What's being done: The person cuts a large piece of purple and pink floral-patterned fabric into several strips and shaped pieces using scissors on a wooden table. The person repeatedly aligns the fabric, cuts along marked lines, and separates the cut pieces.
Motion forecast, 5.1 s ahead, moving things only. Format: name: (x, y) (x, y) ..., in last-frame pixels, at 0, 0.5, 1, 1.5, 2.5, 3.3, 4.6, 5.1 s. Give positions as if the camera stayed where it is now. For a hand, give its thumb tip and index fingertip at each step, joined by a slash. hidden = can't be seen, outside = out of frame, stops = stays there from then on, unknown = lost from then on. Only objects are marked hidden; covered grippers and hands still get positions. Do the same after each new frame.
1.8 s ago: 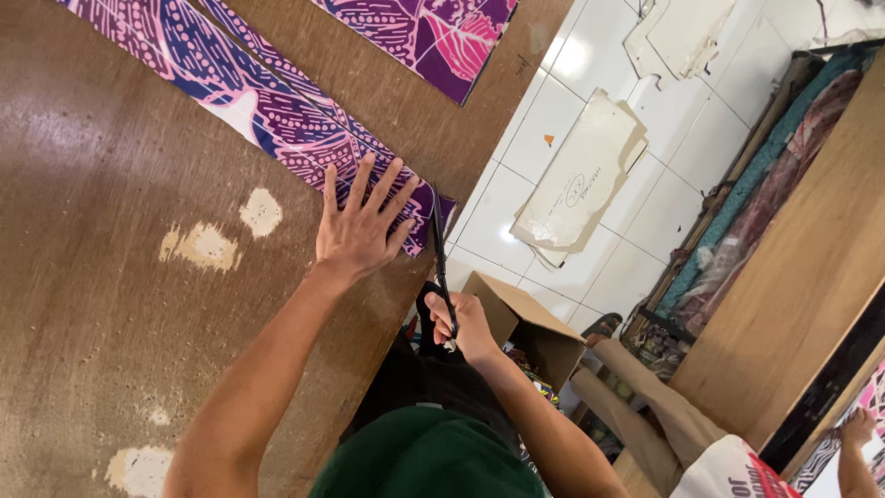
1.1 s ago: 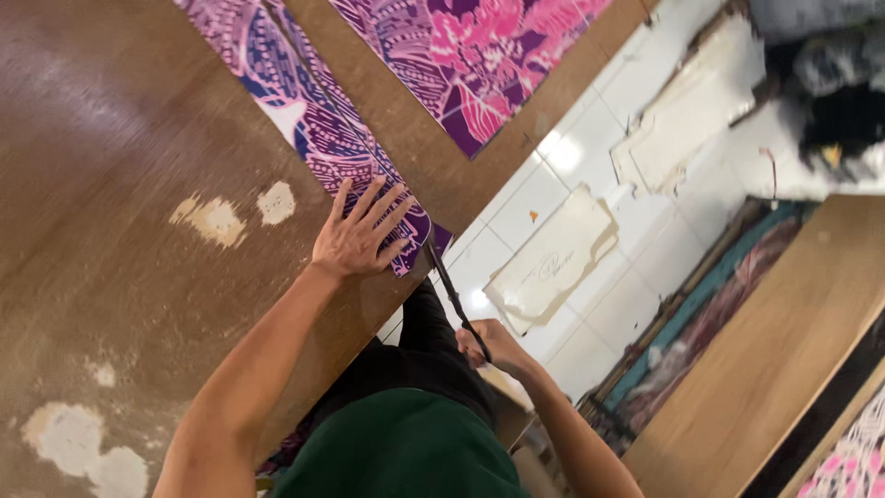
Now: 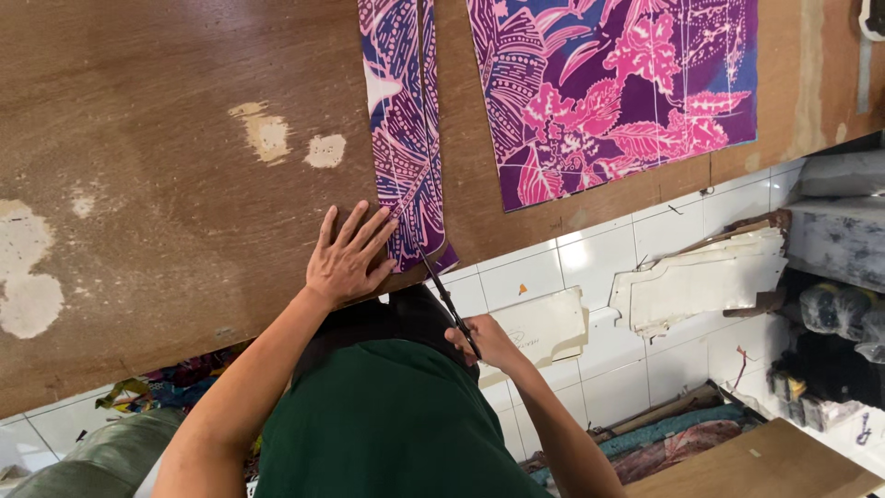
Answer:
black tailor scissors: (445, 297) (422, 275) (417, 270) (406, 256) (385, 167) (362, 76) outside outside
right hand: (444, 329)/(462, 345) (419, 303)/(431, 325) (431, 299)/(430, 325) (398, 275)/(408, 300) (379, 190)/(389, 225) (354, 109)/(366, 147) outside/(344, 38) outside

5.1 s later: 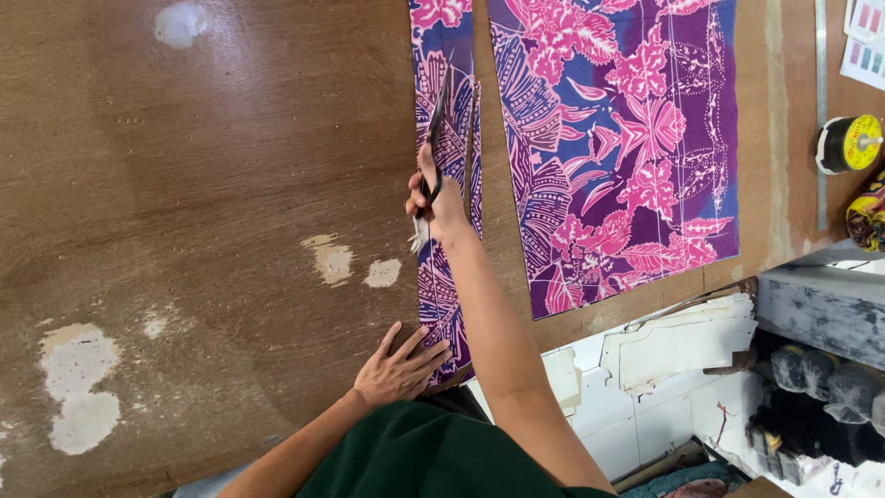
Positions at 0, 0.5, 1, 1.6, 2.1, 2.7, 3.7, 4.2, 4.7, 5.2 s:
black tailor scissors: (434, 141) (431, 173) (490, 364) (315, 370) (334, 367) (297, 372) stops
curved patterned fabric strip: (451, 166) (451, 166) (451, 166) (451, 166) (451, 166) (451, 166) (451, 166) (436, 244) (380, 297) (249, 321)
long fabric offcut with wide pink end: (442, 28) (442, 28) (304, 91) (200, 257) (247, 185) outside hidden hidden hidden hidden
thin fabric sliver: (477, 166) (477, 166) (477, 166) (394, 230) (382, 255) hidden hidden hidden hidden hidden
left hand: (431, 384)/(450, 355) (432, 375)/(444, 348) (52, 259)/(47, 248) (39, 389)/(16, 390) (232, 207)/(221, 188) (171, 487)/(179, 485) (407, 407)/(408, 386) (277, 454)/(277, 436) (361, 372)/(370, 373) (133, 478)/(146, 467)
right hand: (428, 150)/(416, 186) (430, 196)/(421, 226) (472, 365)/(488, 370) (334, 382)/(356, 353) (358, 371)/(370, 353) (321, 375)/(331, 355) (462, 374)/(476, 365) (454, 363)/(472, 352) (376, 373)/(367, 369) (340, 228)/(338, 221)

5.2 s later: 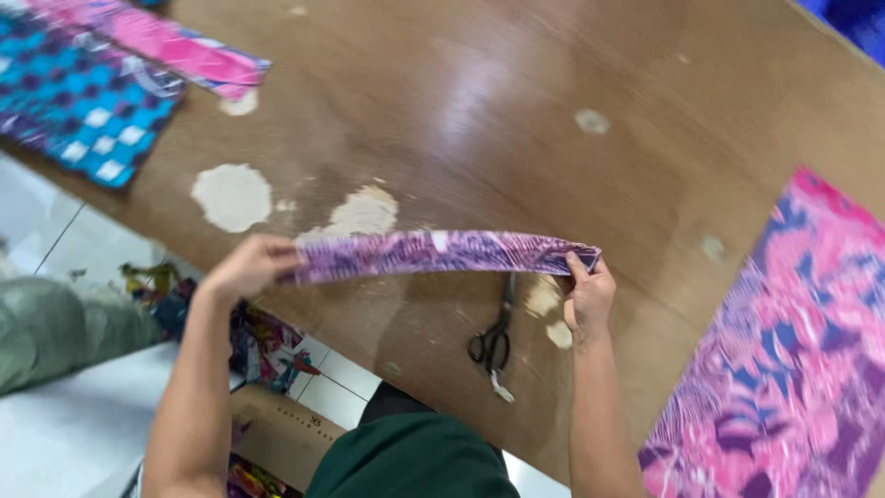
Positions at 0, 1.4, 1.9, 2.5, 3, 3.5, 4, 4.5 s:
black tailor scissors: (502, 321) outside outside outside outside outside outside outside
curved patterned fabric strip: (440, 250) (454, 143) (454, 143) hidden hidden hidden hidden hidden
left hand: (305, 261)/(310, 264) (582, 410)/(588, 396) (676, 496)/(650, 460) outside outside outside outside outside
right hand: (574, 257)/(577, 252) outside outside outside outside outside outside outside

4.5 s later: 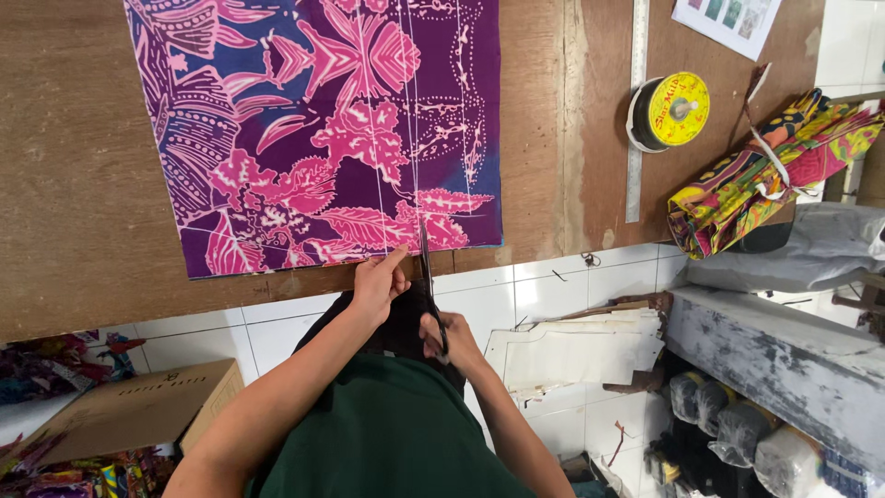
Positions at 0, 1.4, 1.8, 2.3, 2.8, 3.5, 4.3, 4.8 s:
black tailor scissors: (427, 288) (417, 179) (417, 139) (410, 104) (404, 66) outside outside outside
left hand: (401, 247)/(396, 270) (402, 244)/(402, 261) (402, 239)/(399, 261) (415, 252)/(410, 258) (403, 263)/(419, 207) (397, 257)/(417, 204) (390, 231)/(418, 204) (391, 227)/(419, 198)
right hand: (422, 310)/(426, 334) (407, 194)/(412, 225) (405, 152)/(412, 189) (404, 126)/(408, 167) (396, 77)/(402, 121) outside/(398, 42) outside outside

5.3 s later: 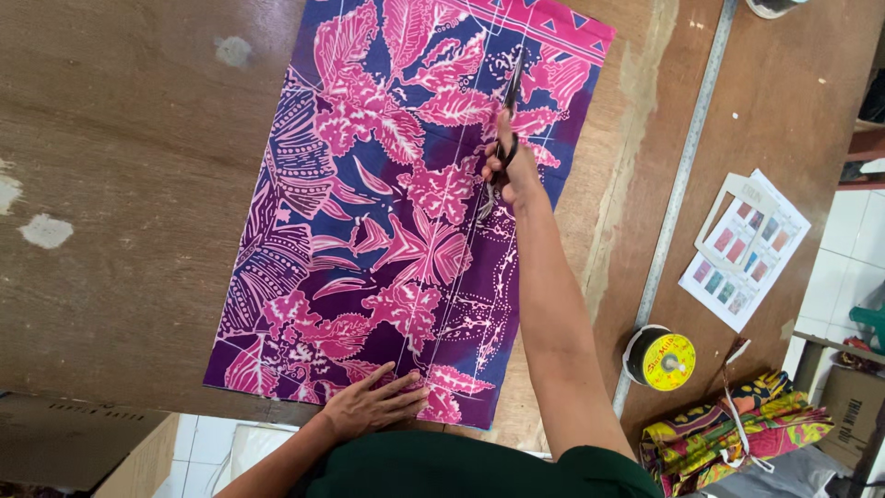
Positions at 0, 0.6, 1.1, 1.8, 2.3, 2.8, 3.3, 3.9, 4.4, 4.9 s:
black tailor scissors: (510, 108) (517, 74) (521, 63) (519, 328) (449, 388) (413, 399) (429, 406) (470, 417) (478, 467) (478, 474)
large purple and pink floral fabric panel: (408, 205) (408, 205) (408, 205) (408, 205) (392, 197) (339, 166) (329, 182) (417, 180) stops
left hand: (397, 423)/(427, 405) (395, 418)/(428, 403) (382, 421)/(422, 412) (358, 227)/(370, 181) (360, 124)/(364, 77) (334, 274)/(348, 236) (330, 345)/(344, 307) (391, 473)/(394, 461) (421, 467)/(430, 463) (424, 470)/(430, 469)
right hand: (506, 115)/(490, 144) (514, 68)/(501, 100) (513, 60)/(505, 100) (494, 351)/(492, 368) (418, 412)/(414, 432) (379, 429)/(384, 448) (407, 445)/(421, 454) (480, 452)/(494, 451) (498, 492)/(517, 481) outside/(512, 494)

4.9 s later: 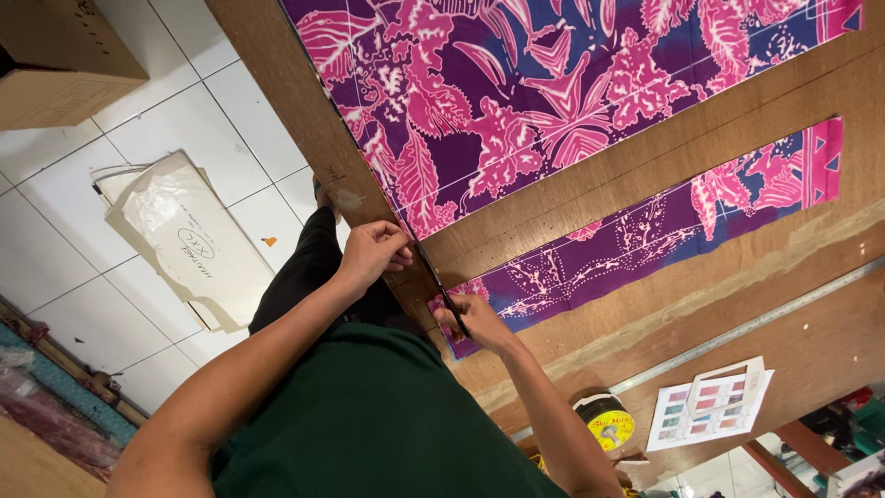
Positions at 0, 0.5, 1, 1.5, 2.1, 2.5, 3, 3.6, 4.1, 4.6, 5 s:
black tailor scissors: (438, 284) (429, 271) (412, 244) (409, 225) (398, 203) (389, 157) (384, 110) (365, 16) outside outside outside
left hand: (406, 233)/(408, 240) (404, 239)/(407, 245) (403, 245)/(404, 252) (401, 250)/(403, 257) (395, 248)/(397, 257) (390, 226)/(390, 234) outside outside outside outside outside
right hand: (433, 313)/(446, 325) (430, 308)/(444, 321) (415, 283)/(429, 299) (404, 260)/(415, 281) (390, 228)/(402, 256) (379, 187)/(391, 220) (382, 144)/(393, 169) (349, 43)/(361, 79) outside/(350, 38) outside outside/(367, 2)

